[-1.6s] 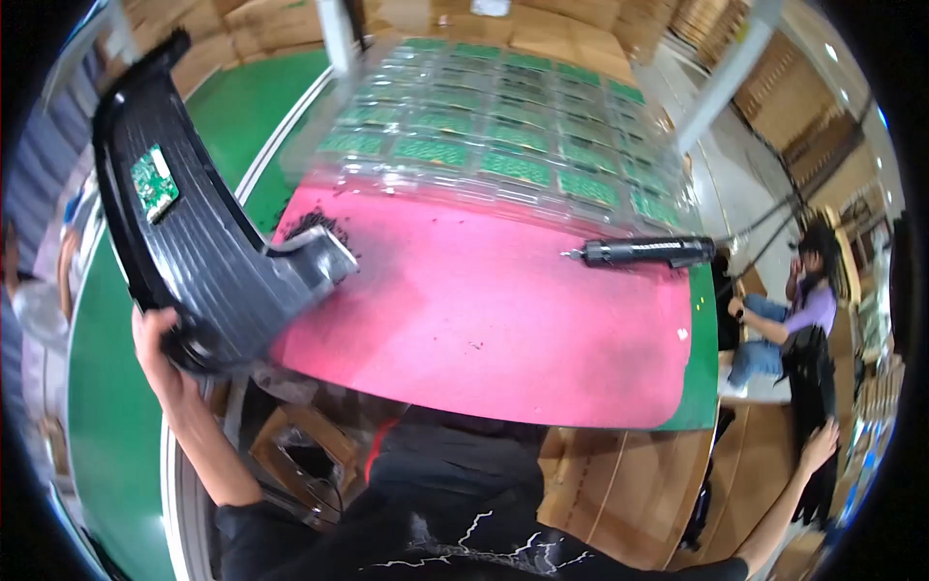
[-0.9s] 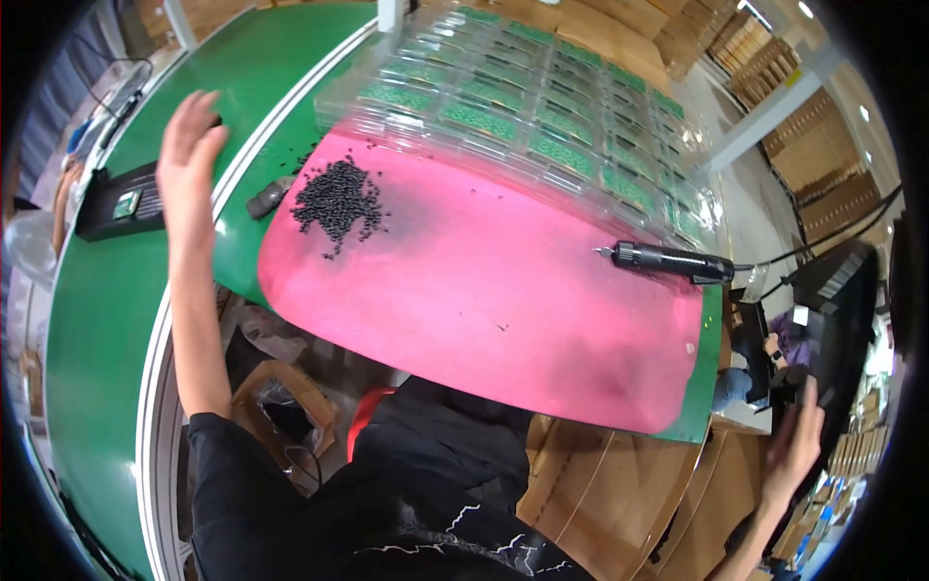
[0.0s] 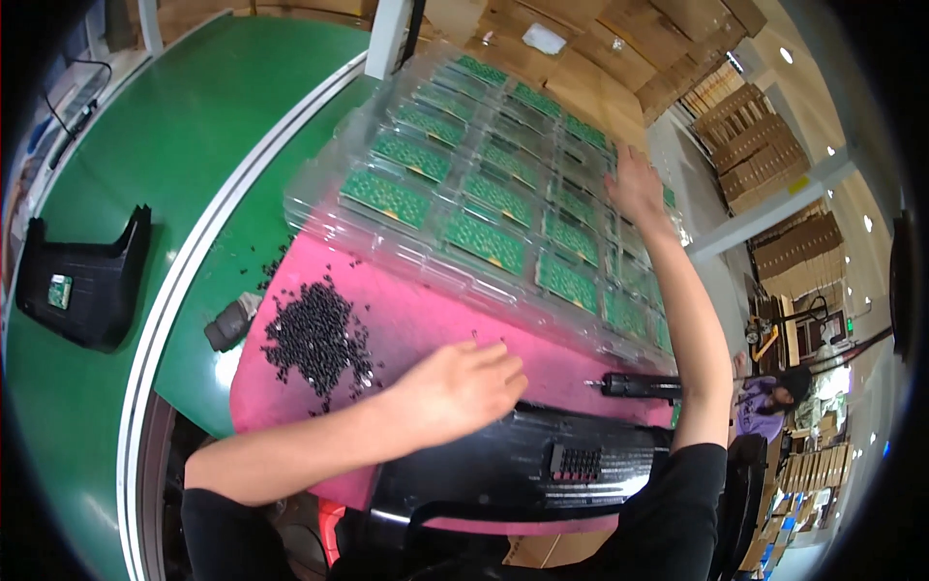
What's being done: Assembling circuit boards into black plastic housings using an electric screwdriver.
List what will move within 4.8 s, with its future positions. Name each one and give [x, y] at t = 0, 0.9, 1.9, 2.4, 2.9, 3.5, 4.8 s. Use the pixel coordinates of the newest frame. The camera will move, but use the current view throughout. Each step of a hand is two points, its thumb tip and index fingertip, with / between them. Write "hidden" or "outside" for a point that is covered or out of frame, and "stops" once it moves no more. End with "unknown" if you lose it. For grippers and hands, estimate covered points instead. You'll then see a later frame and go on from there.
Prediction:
black plastic housing: [530, 465] [520, 461] [500, 440] stops
green circuit board: hidden [628, 224] [566, 442] [541, 447] [551, 448] [563, 443] [563, 443]
black electric screwdriver: [646, 386] [646, 386] [646, 386] [646, 386] [646, 386] [646, 386] [669, 346]
left hand: [490, 404]/[504, 385] [494, 415]/[489, 373] [544, 470]/[574, 429] [516, 469]/[540, 427] [535, 469]/[565, 432] outside [350, 334]/[357, 323]
right hand: [610, 171]/[614, 141] [633, 240]/[614, 214] [596, 478]/[624, 441] [575, 477]/[598, 439] [574, 479]/[604, 432] [575, 472]/[612, 418] [702, 337]/[692, 315]

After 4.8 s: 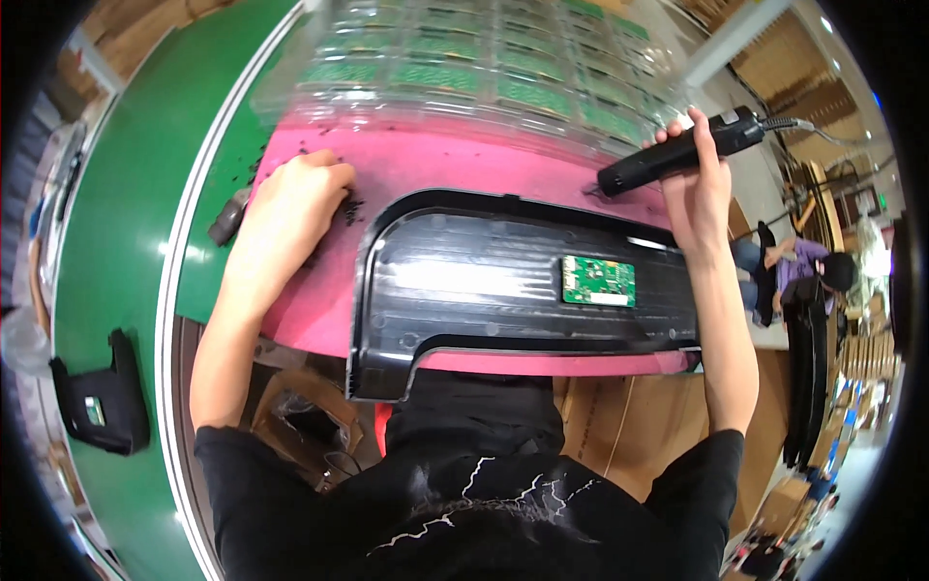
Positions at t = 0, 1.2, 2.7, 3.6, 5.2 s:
black electric screwdriver: [678, 153] [772, 343] [732, 208] [732, 268] [707, 237]
left hand: [337, 192]/[343, 182] [626, 285]/[630, 271] [555, 271]/[563, 256] [591, 263]/[599, 241] [589, 230]/[591, 212]
right hand: [701, 122]/[686, 110] [844, 434]/[846, 366] [761, 196]/[709, 183] [845, 342]/[825, 260] [838, 280]/[788, 204]

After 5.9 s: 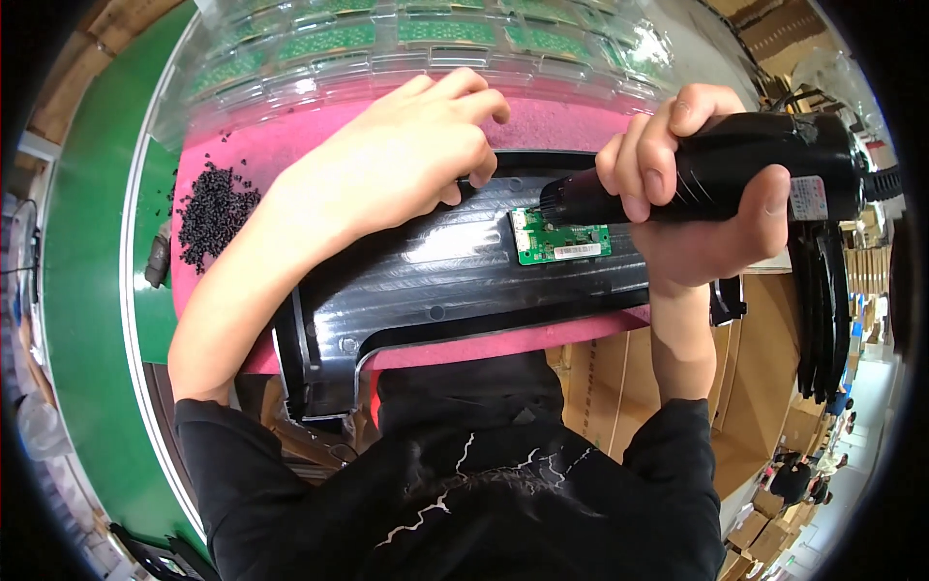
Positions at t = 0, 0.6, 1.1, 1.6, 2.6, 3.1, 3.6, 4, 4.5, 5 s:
black electric screwdriver: [704, 171] [675, 131] [674, 122] [725, 229] [723, 237] [689, 223] [693, 232] [735, 274] [736, 285] [758, 224]
left hand: [449, 181]/[468, 165] [451, 178]/[461, 165] [490, 186]/[489, 158] [512, 222]/[510, 198] [544, 130]/[538, 117] [540, 154]/[527, 135] [530, 209]/[533, 189] [533, 241]/[532, 221] [542, 258]/[550, 229] [501, 266]/[528, 212]
right hand: [810, 187]/[672, 113] [771, 140]/[618, 93] [722, 127]/[591, 97] [875, 295]/[805, 177] [860, 277]/[749, 172] [810, 249]/[665, 172] [804, 289]/[660, 176] [869, 390]/[856, 262] [868, 405]/[853, 273] [839, 236]/[764, 171]

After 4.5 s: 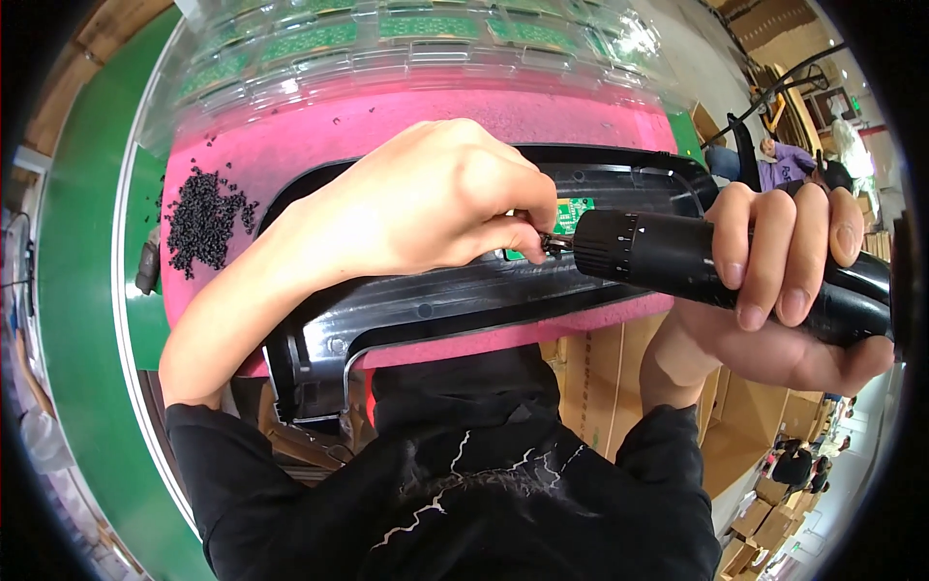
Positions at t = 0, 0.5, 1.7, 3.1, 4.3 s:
black plastic housing: [479, 264] [479, 264] [479, 264] [479, 264] [105, 146]
green circuit board: [556, 227] [556, 227] [556, 227] [556, 227] [59, 108]
black electric screwdriver: [726, 267] [747, 207] [729, 207] [686, 145] [586, 122]
left hand: [525, 251]/[532, 221] [486, 261]/[511, 207] [479, 251]/[509, 210] [486, 254]/[510, 214] [79, 347]/[58, 332]
right hand: [872, 387]/[850, 249] [832, 215]/[750, 152] [831, 221]/[744, 147] [740, 89]/[710, 93] [812, 291]/[823, 274]

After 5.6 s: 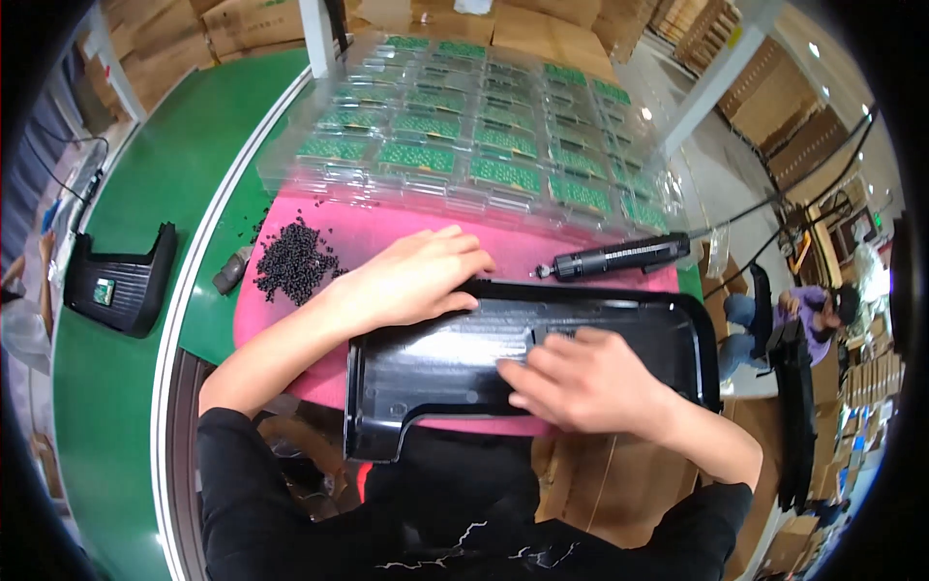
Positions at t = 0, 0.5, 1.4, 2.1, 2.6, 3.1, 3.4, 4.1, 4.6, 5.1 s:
black plastic housing: [530, 356] [485, 358] [436, 332] stops
green circuit board: hidden hidden [474, 52] [559, 320] [539, 340] [519, 354] [518, 352] [471, 322] stops
black electric screwdriver: [618, 257] [618, 257] [618, 257] [618, 257] [618, 257] [618, 257] [618, 257] [618, 257] [564, 231] [557, 290]
left hand: [473, 303]/[484, 259] [473, 289]/[472, 285] [464, 268]/[444, 196] [510, 312]/[551, 293] [484, 347]/[512, 306] [465, 368]/[485, 327] [464, 365]/[485, 324] [471, 360]/[485, 315] [472, 344]/[474, 316] [470, 327]/[480, 333]
right hand: [531, 386]/[515, 359] [500, 76]/[500, 49] [477, 67]/[471, 61] [576, 361]/[616, 284] [562, 372]/[584, 327] [547, 387]/[560, 342] [548, 386]/[559, 338] [645, 263]/[661, 248] [626, 194]/[597, 185] [701, 298]/[656, 270]

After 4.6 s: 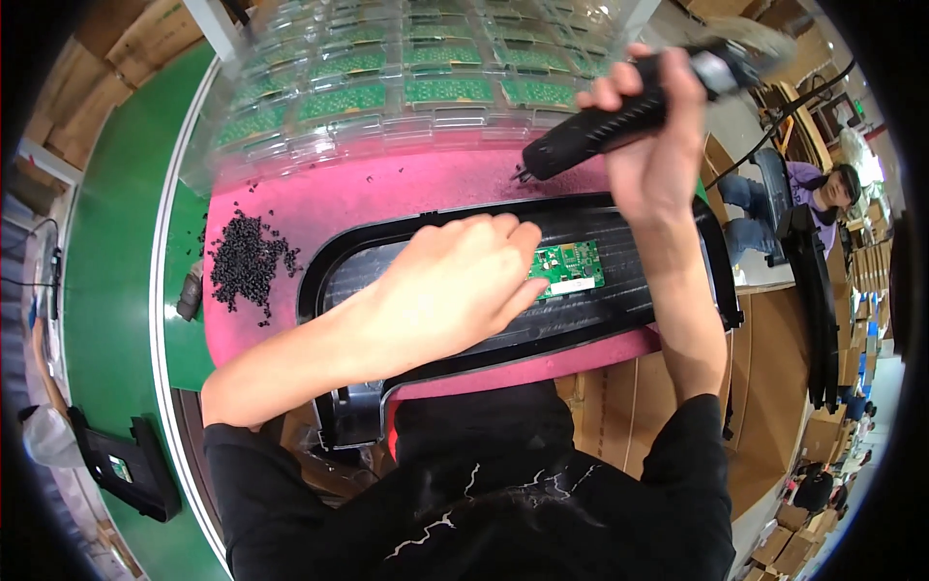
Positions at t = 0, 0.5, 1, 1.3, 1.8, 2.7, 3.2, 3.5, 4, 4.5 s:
black electric screwdriver: [636, 112] [681, 211] [660, 218] [681, 235] [673, 257] [690, 217] [676, 238] [666, 262] [662, 271] [688, 245]
left hand: [529, 284]/[517, 247] [538, 272]/[545, 272] [489, 266]/[485, 245] [483, 227]/[488, 218] unknown
right hand: [679, 57]/[632, 49] [816, 188]/[764, 154] [801, 198]/[713, 162] [813, 228]/[751, 180] [814, 278]/[767, 215] [759, 204]/[673, 173] [788, 256]/[720, 197] [788, 251]/[741, 216] [784, 294]/[741, 239] [800, 258]/[741, 202]

